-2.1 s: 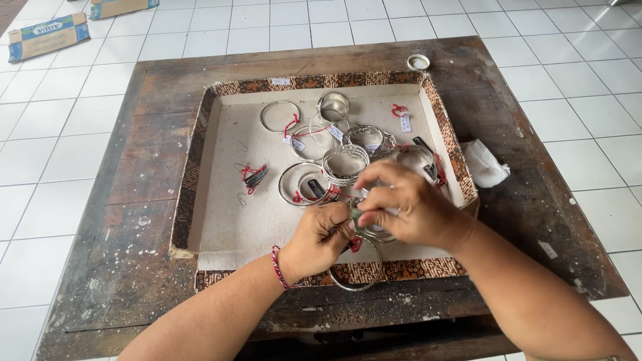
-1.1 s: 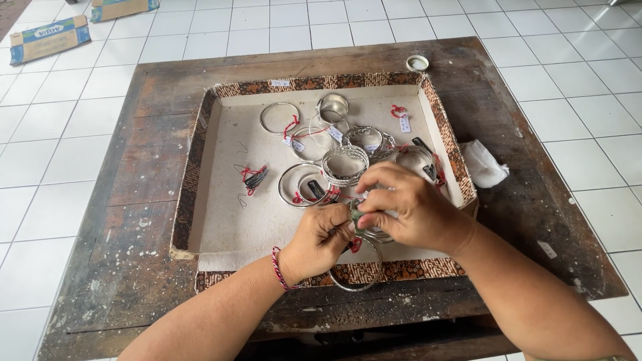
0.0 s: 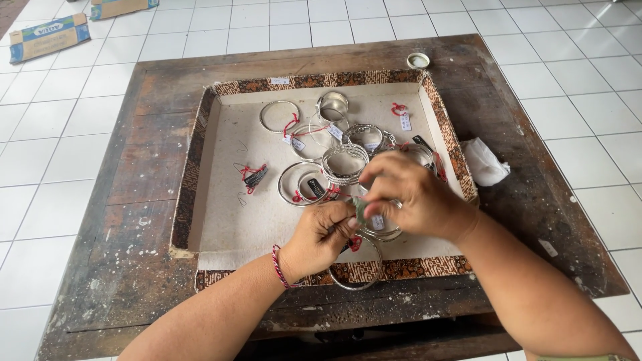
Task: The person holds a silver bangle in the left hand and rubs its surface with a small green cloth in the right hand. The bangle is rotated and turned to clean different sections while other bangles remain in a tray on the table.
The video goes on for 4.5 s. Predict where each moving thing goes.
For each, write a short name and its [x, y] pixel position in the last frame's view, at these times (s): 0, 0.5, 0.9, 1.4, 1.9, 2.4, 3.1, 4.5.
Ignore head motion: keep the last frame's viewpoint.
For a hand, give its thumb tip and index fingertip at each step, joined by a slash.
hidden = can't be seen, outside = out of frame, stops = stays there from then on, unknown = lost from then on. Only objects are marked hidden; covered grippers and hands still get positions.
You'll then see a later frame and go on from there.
small green cloth: [361, 212] [365, 198] [355, 214] [364, 197] [359, 208] [361, 204] [362, 207] [366, 208]

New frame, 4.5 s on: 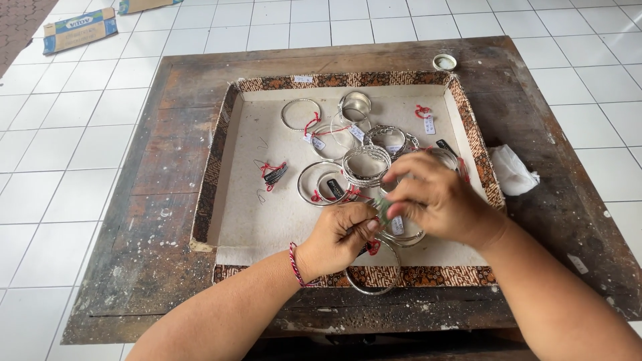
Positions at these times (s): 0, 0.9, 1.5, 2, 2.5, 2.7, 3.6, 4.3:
small green cloth: [383, 210] [378, 215] [385, 202] [378, 212] [387, 192] [375, 216] [385, 198] [387, 195]
right hand: [384, 212]/[395, 204] [374, 226]/[388, 217] [384, 207]/[396, 198] [373, 221]/[385, 213] [390, 197]/[402, 191] [373, 223]/[387, 217] [385, 202]/[397, 199] [386, 205]/[397, 198]

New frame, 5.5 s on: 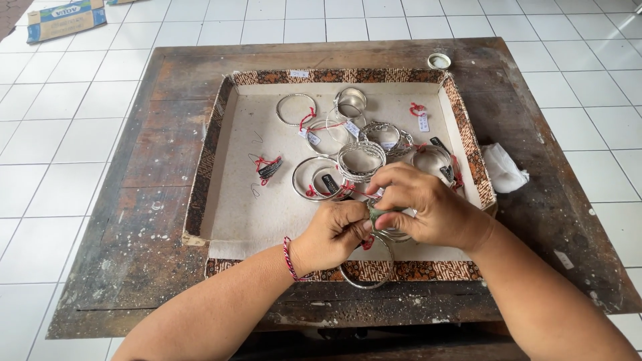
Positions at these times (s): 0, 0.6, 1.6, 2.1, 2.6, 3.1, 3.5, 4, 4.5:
engraved silver bangle: [374, 202] [388, 207] [377, 206] [375, 205] [379, 206] [373, 204] [373, 204] [379, 206] [371, 205]
small green cloth: [375, 215] [411, 201] [383, 213] [379, 216] [391, 198] [383, 211] [384, 211] [395, 196] [383, 211]
left hand: [373, 220]/[368, 238] [371, 214]/[378, 217] [371, 214]/[371, 226] [372, 218]/[371, 229] [373, 216]/[374, 226] [372, 217]/[370, 228] [373, 217]/[369, 230] [369, 215]/[371, 226] [373, 217]/[367, 230]
right hand: [371, 226]/[381, 219] [412, 197]/[411, 209] [381, 220]/[391, 217] [371, 224]/[386, 221] [388, 205]/[397, 204] [371, 222]/[383, 218] [373, 226]/[385, 219] [385, 207]/[397, 200] [366, 221]/[385, 219]

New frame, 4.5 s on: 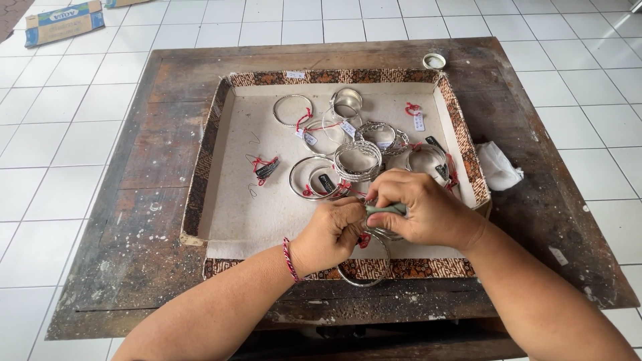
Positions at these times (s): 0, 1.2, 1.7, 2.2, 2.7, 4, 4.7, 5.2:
engraved silver bangle: [368, 204] [375, 204] [372, 203] [372, 203] [380, 198] [375, 203] stops
small green cloth: [380, 210] [387, 202] [385, 205] [387, 205] [398, 166] [379, 208] [376, 204] [380, 194]
right hand: [363, 220]/[382, 218] [381, 212]/[391, 208] [373, 220]/[387, 216] [374, 220]/[387, 215] [389, 171]/[398, 172] [378, 206]/[387, 209] [375, 199]/[378, 201] [380, 192]/[385, 196]

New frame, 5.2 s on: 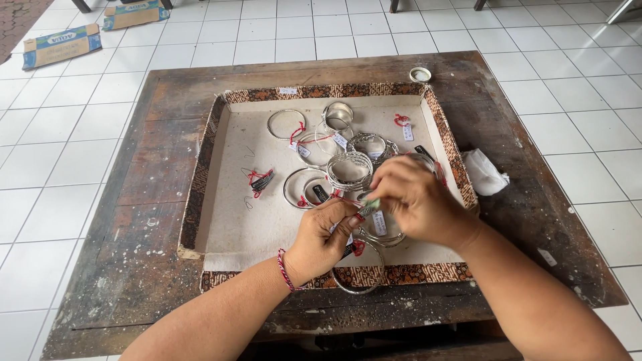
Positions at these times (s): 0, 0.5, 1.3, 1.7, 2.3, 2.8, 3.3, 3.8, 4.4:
small green cloth: [370, 202] [367, 207] [363, 212] [372, 195] [356, 216] [368, 196] [357, 211] [365, 198] [368, 194]
right hand: [370, 200]/[376, 204] [364, 205]/[372, 204] [361, 212]/[371, 211] [370, 195]/[378, 197] [356, 218]/[369, 216] [369, 193]/[380, 194] [356, 211]/[370, 209] [366, 198]/[376, 197] [370, 194]/[382, 191]

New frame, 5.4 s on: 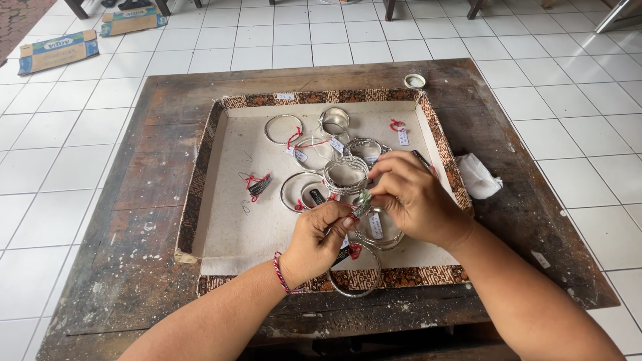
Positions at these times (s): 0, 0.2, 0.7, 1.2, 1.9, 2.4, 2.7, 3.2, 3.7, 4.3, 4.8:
small green cloth: [364, 199] [352, 217] [364, 201] [352, 218] [350, 221] [364, 201] [365, 199] [352, 219] [365, 203] [357, 215] [364, 198]
right hand: [365, 198]/[377, 196] [351, 221]/[364, 217] [365, 200]/[379, 197] [352, 219]/[365, 216] [350, 222]/[365, 220] [363, 201]/[377, 199] [366, 202]/[381, 200] [352, 222]/[364, 222] [368, 205]/[377, 200] [359, 217]/[369, 210] [365, 203]/[377, 199]

